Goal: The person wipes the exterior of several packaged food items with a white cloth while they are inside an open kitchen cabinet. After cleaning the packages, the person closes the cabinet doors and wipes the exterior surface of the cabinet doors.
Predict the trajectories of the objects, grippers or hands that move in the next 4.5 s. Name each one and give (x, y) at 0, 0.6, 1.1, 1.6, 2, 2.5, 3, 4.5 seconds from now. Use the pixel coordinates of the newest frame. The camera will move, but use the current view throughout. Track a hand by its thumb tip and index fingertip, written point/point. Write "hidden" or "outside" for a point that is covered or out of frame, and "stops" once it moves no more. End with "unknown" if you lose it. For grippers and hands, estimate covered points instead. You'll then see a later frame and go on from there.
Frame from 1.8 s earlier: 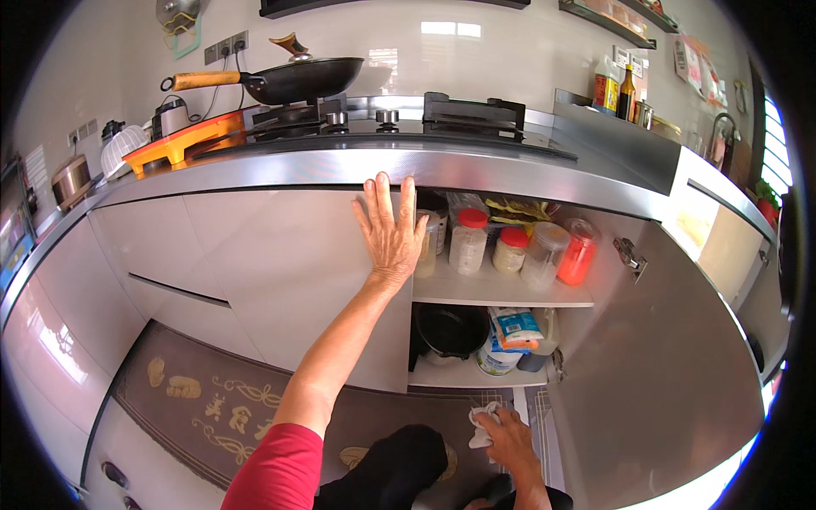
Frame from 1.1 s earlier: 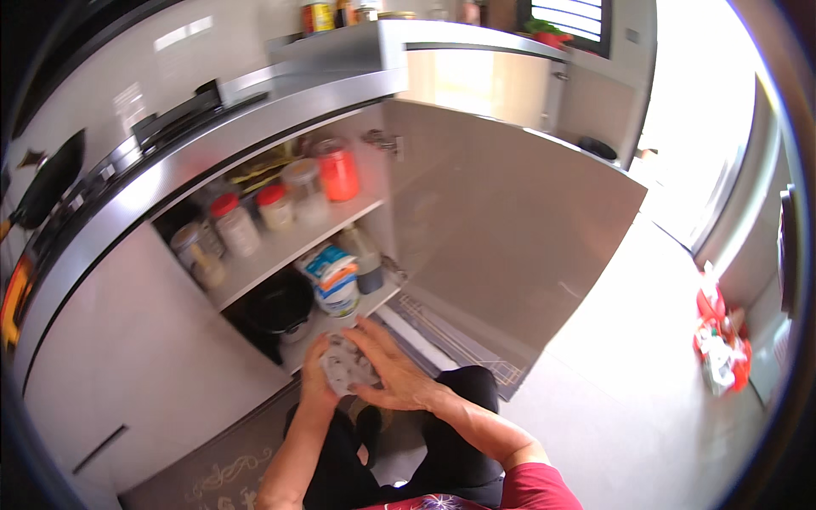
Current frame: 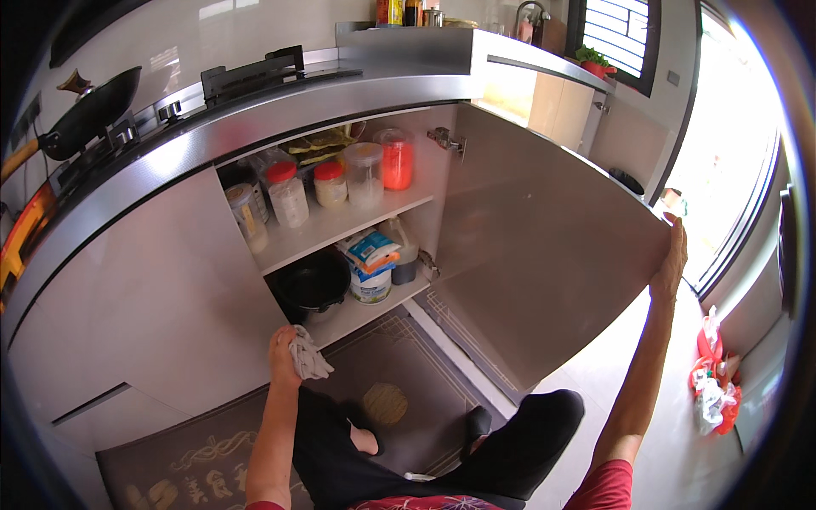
white cloth: (307, 356) (305, 368) (296, 376) (298, 372) (304, 370) (301, 372) (304, 371) (239, 187)
glossy beige cabinet door: (542, 242) (480, 248) (391, 234) (373, 211) (374, 205) (368, 210) (353, 204) (353, 204)
left hand: (294, 331)/(294, 326) (288, 338)/(287, 332) (281, 347)/(276, 339) (293, 347)/(290, 339) (304, 344)/(302, 337) (303, 347)/(300, 339) (305, 345)/(301, 339) (296, 289)/(286, 288)
right hand: (681, 228)/(667, 216) (498, 330)/(545, 251) (288, 259)/(285, 202) (244, 219)/(244, 168) (250, 215)/(244, 172) (264, 205)/(246, 171) (316, 295)/(299, 266) (249, 220)/(222, 202)

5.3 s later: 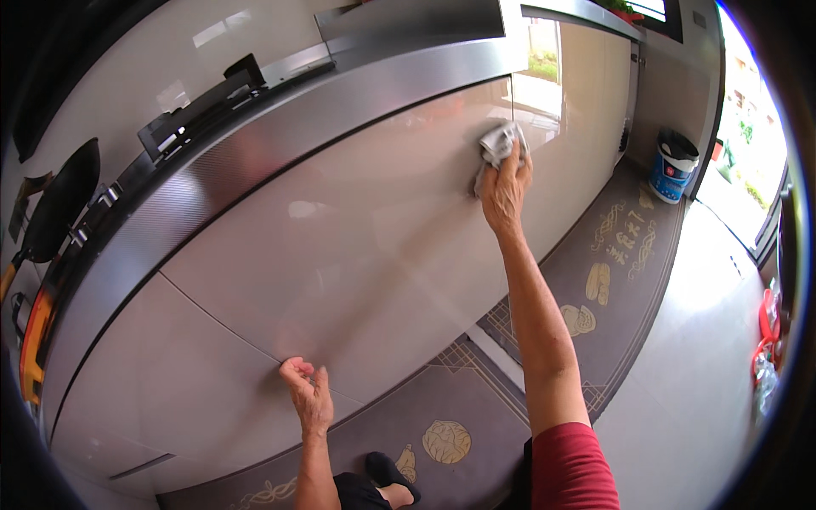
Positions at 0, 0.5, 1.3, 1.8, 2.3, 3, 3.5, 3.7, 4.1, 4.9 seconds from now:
white cloth: (500, 148) (451, 262) (473, 318) (413, 328) (297, 308) (404, 377) (403, 356) (363, 326) (232, 259) (509, 150)
left hand: (322, 369)/(301, 359) (319, 368)/(295, 359) (316, 372)/(289, 361) (334, 370)/(306, 355) (282, 372)/(277, 370) (295, 377)/(291, 362) (310, 374)/(306, 367) (321, 377)/(315, 366) (330, 371)/(321, 354) (351, 372)/(337, 355)
right hand: (489, 172)/(514, 142) (440, 285)/(461, 259) (464, 322)/(478, 310) (405, 335)/(428, 311) (318, 334)/(290, 326) (415, 390)/(405, 381) (396, 354)/(409, 341) (355, 336)/(374, 301) (260, 293)/(225, 277) (507, 159)/(527, 132)

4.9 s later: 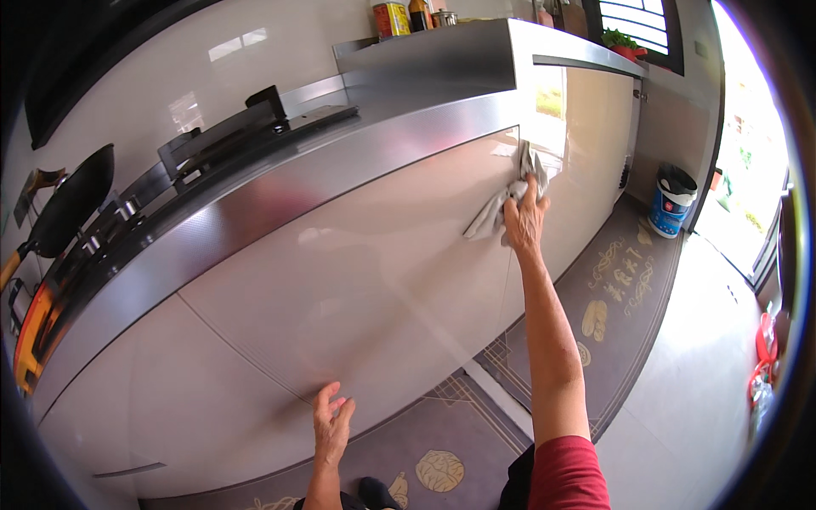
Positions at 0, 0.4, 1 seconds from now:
white cloth: (513, 195) (488, 318) (449, 270)
left hand: (351, 402)/(337, 384) (366, 409)/(354, 393) (309, 395)/(298, 388)
right hand: (510, 204)/(530, 177) (488, 323)/(495, 312) (441, 288)/(460, 253)

